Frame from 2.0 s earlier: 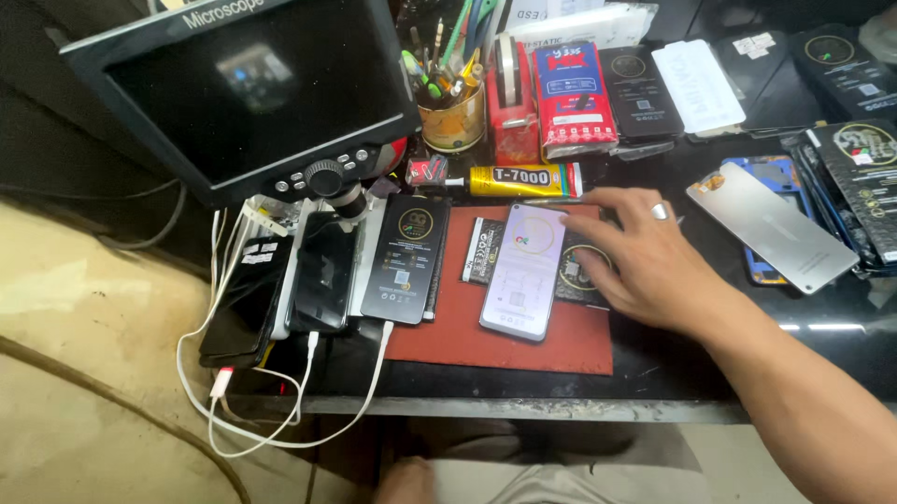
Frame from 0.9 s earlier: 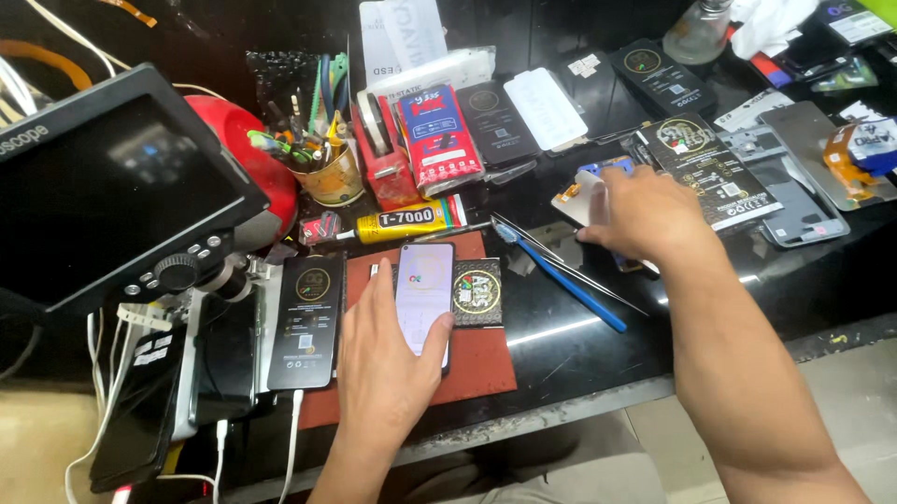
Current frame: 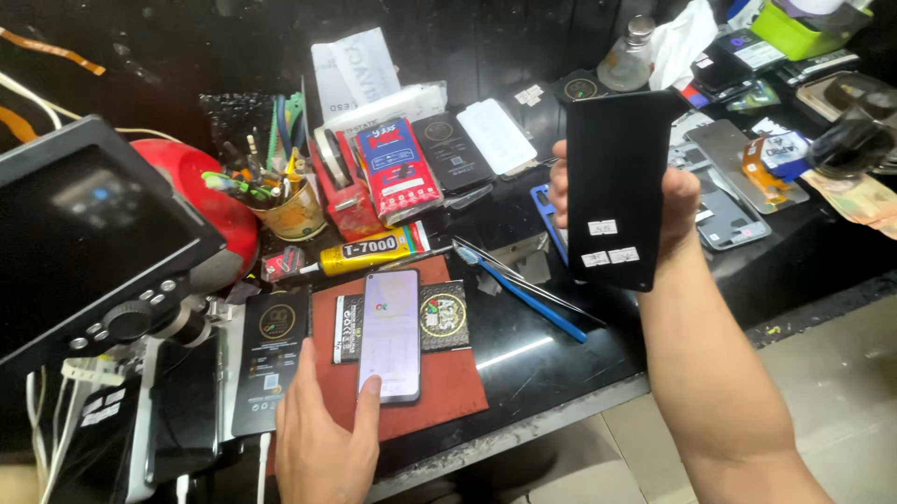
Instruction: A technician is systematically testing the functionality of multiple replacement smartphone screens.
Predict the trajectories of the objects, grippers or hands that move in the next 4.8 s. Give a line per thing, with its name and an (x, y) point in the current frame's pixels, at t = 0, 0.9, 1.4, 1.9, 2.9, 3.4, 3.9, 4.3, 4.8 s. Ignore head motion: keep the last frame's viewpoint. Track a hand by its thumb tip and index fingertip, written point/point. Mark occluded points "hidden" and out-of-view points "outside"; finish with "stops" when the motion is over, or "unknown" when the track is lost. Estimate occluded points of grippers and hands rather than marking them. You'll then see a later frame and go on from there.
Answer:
smartphone with printed screen film: (391, 335) (391, 335) (391, 335) (391, 335) (391, 335) (398, 323) (377, 306) (392, 309) (394, 303)
silver-backed replacement screen: (615, 192) (569, 263) (580, 260) (580, 259) (557, 200) (564, 228) (578, 230) stops
left hand: (371, 383)/(302, 343) (383, 396)/(318, 355) (384, 396)/(322, 355) (382, 396)/(321, 359) (362, 399)/(295, 359) (431, 354)/(352, 301) (404, 352)/(323, 289) (414, 355)/(312, 296) (425, 342)/(298, 300)
right hand: (667, 180)/(561, 151) (520, 300)/(658, 311) (523, 309)/(665, 322) (519, 314)/(659, 324) (525, 217)/(570, 174) (530, 231)/(581, 207) (427, 266)/(425, 256) (413, 309)/(408, 315) (421, 299)/(419, 308)

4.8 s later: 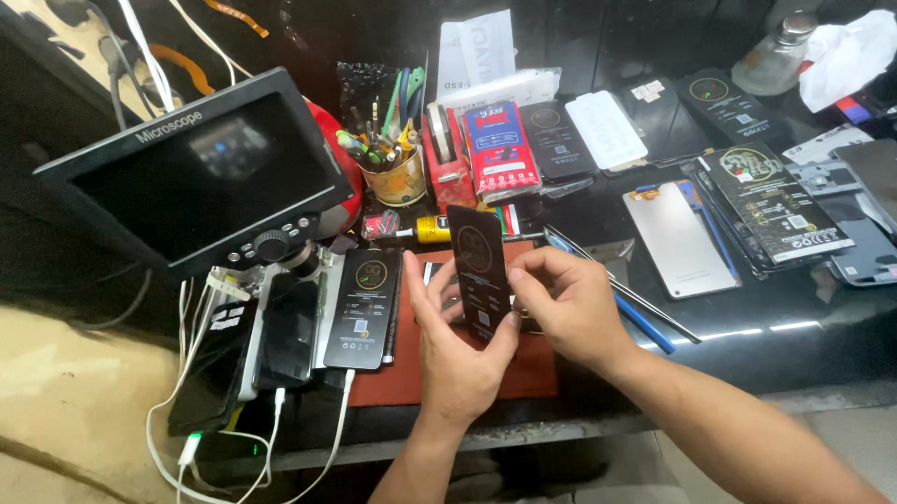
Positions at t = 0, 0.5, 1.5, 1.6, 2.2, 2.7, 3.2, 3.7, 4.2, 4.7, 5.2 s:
smartphone with printed screen film: (482, 276) (476, 275) (485, 271) (485, 272) (495, 266) (509, 256) (485, 261) (479, 256) stops
left hand: (513, 314)/(406, 254) (515, 317)/(400, 259) (321, 314)/(286, 309) (317, 312)/(289, 308) (417, 293)/(433, 279) (473, 257)/(499, 253) (441, 263)/(488, 250) (434, 260)/(475, 239) (443, 268)/(469, 240) stops
right hand: (513, 274)/(510, 282) (512, 272)/(502, 272) (515, 237)/(475, 248) (512, 243)/(474, 253) (526, 238)/(486, 237) (527, 228)/(502, 236) (486, 319)/(487, 236) (518, 241)/(487, 250) (504, 276)/(482, 250) (491, 296)/(479, 252) (490, 286)/(479, 249)

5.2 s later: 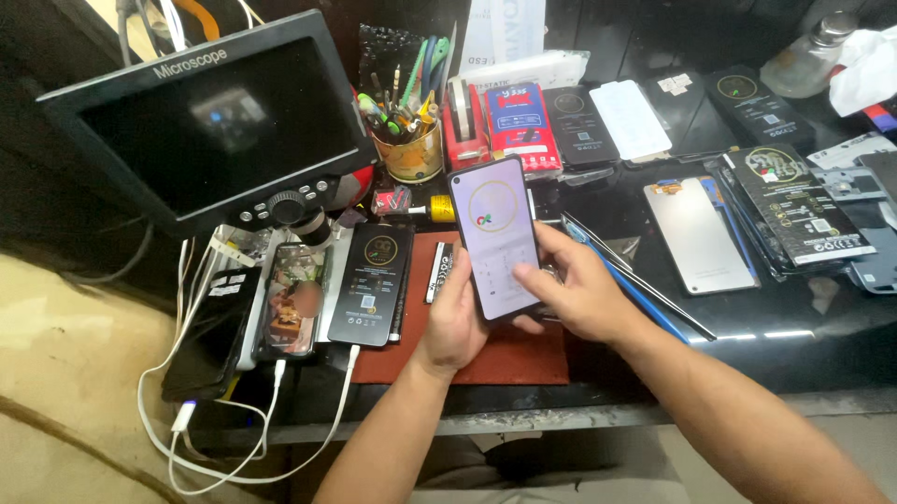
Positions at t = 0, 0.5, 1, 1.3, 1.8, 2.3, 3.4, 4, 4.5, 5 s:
smartphone with printed screen film: (498, 239) (495, 242) (492, 241) (496, 245) (517, 259) (516, 259) (538, 265) (551, 264) (565, 249) (553, 265)
white charging cable: (271, 409) (271, 409) (271, 409) (271, 409) (271, 409) (271, 409) (271, 409) (271, 409) (271, 409) (275, 377)
left hand: (466, 251)/(498, 224) (456, 252)/(500, 225) (456, 253)/(508, 228) (464, 254)/(498, 217) (477, 269)/(511, 227) (475, 262)/(534, 246) (482, 272)/(517, 238) (492, 280)/(540, 271) (418, 342)/(430, 341) (281, 380)/(255, 377)
right hand: (512, 270)/(502, 232) (537, 263)/(506, 229) (524, 285)/(499, 225) (541, 261)/(524, 202) (558, 256)/(565, 186) (558, 257)/(526, 228) (549, 252)/(482, 254) (569, 240)/(502, 249) (583, 215)/(527, 230) (581, 243)/(507, 251)

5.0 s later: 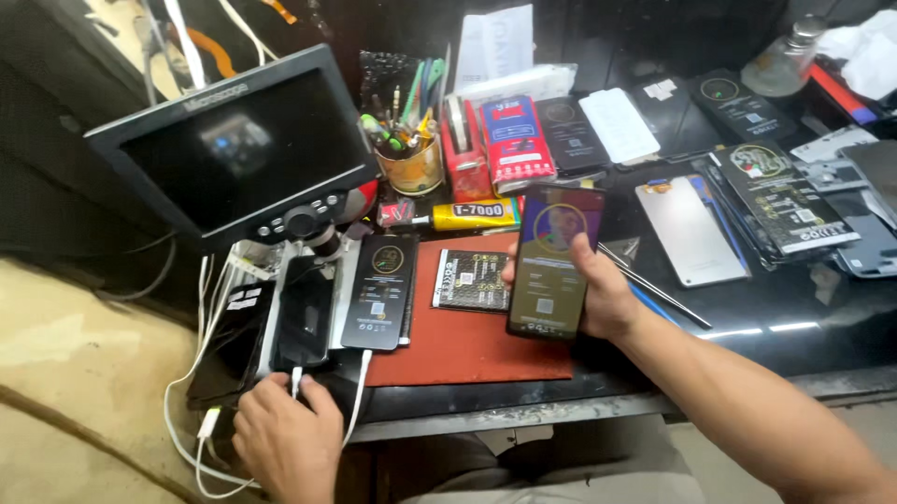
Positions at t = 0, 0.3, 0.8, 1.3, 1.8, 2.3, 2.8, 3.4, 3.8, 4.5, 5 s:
smartphone with printed screen film: (555, 262) (554, 268) (549, 270) (547, 262) (533, 229) (419, 269) (408, 286) (406, 303) (407, 300) (417, 295) (413, 301)
white charging cable: (296, 385) (294, 380) (299, 379) (293, 389) (291, 385) (269, 365) (174, 371) (257, 421) (262, 420) stops
left hand: (304, 385)/(280, 383) (303, 375)/(290, 377) (298, 377)/(286, 383) (281, 408)/(281, 405) (271, 410)/(263, 397) (250, 384)/(239, 371) (149, 386)/(132, 381) (334, 387)/(333, 373) (346, 375)/(339, 363) (350, 377)/(343, 365) (354, 378)/(345, 365)
right hand: (580, 239)/(512, 251) (578, 250)/(511, 260) (570, 254)/(509, 262) (565, 244)/(507, 252) (562, 195)/(510, 195) (444, 230)/(391, 236) (436, 248)/(385, 254) (441, 256)/(387, 270) (441, 257)/(391, 270) (445, 260)/(396, 266) (447, 253)/(392, 265)

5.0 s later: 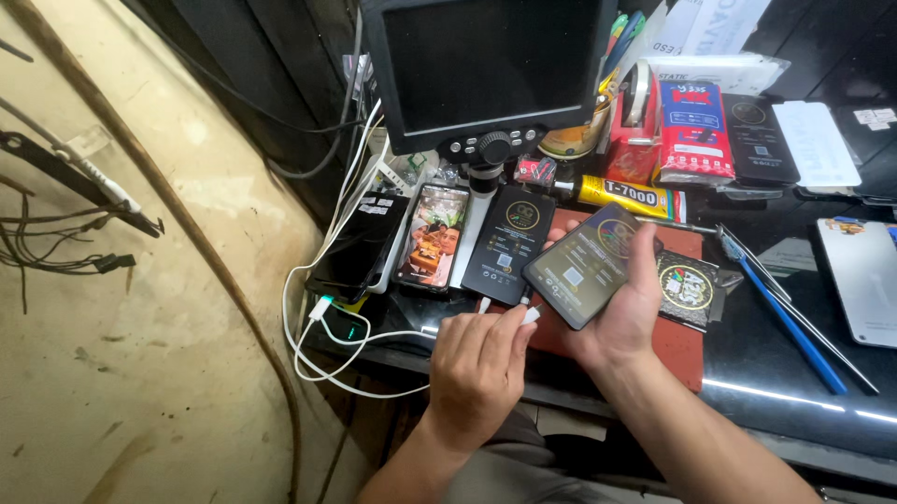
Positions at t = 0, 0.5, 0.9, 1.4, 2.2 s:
smartphone with printed screen film: (590, 265) (598, 265) (623, 258) (621, 266) (612, 267)
white charging cable: (413, 333) (413, 335) (413, 335) (419, 339) (484, 355)
right hand: (653, 225)/(577, 221) (658, 226)/(583, 221) (671, 247)/(597, 220) (656, 260)/(593, 230) (676, 266)/(573, 227)

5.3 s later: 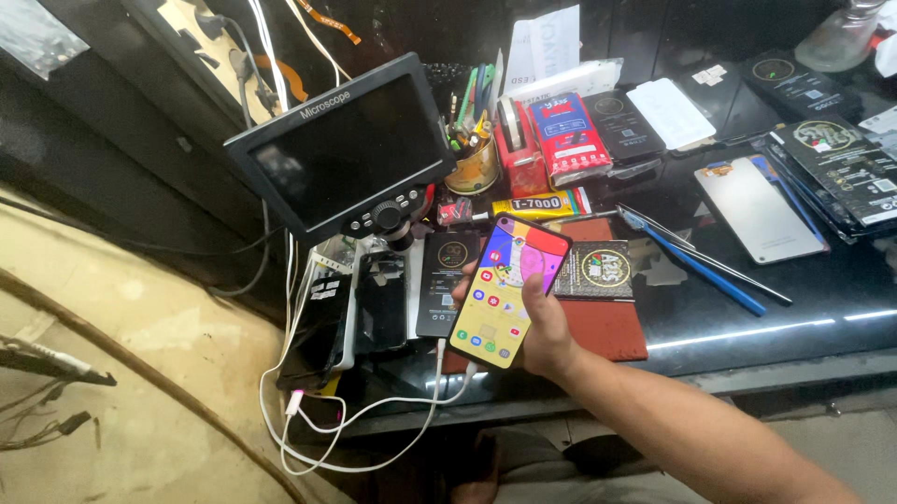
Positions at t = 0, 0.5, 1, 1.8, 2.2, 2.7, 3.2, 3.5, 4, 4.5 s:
smartphone with printed screen film: (507, 291) (508, 290) (505, 294) (505, 300) (508, 300) (502, 304) (550, 252) (630, 187) (666, 208) (673, 207)
white charging cable: (425, 400) (425, 400) (425, 400) (384, 408) (388, 405) (380, 415) (386, 417) (394, 409) (486, 337) (486, 337)
right hand: (545, 276)/(468, 273) (542, 278)/(468, 274) (538, 282)/(465, 276) (531, 288)/(466, 278) (530, 286)/(466, 277) (528, 276)/(463, 281) (582, 222)/(510, 228) (686, 143)/(581, 166) (720, 168)/(622, 188) (723, 170)/(627, 179)

